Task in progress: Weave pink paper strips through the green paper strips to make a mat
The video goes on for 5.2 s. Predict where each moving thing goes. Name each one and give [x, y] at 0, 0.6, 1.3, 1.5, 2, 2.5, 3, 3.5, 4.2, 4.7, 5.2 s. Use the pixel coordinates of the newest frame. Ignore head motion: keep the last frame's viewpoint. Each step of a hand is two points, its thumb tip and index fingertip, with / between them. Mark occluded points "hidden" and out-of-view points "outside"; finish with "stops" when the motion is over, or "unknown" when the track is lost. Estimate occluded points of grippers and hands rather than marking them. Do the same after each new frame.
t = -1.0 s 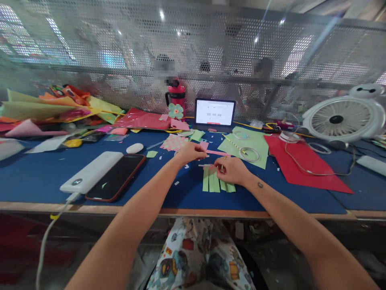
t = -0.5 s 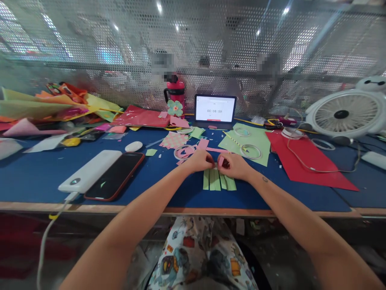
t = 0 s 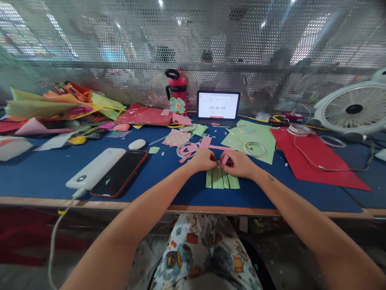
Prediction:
left hand: [215, 164]/[215, 165] [216, 164]/[216, 165] [215, 166]/[216, 166] [215, 166]/[216, 167] [216, 166]/[216, 166] [215, 166]/[216, 166] [214, 164]/[217, 164] [208, 169]/[212, 173] [209, 170]/[212, 174] [210, 171]/[217, 172] [209, 171]/[213, 174]

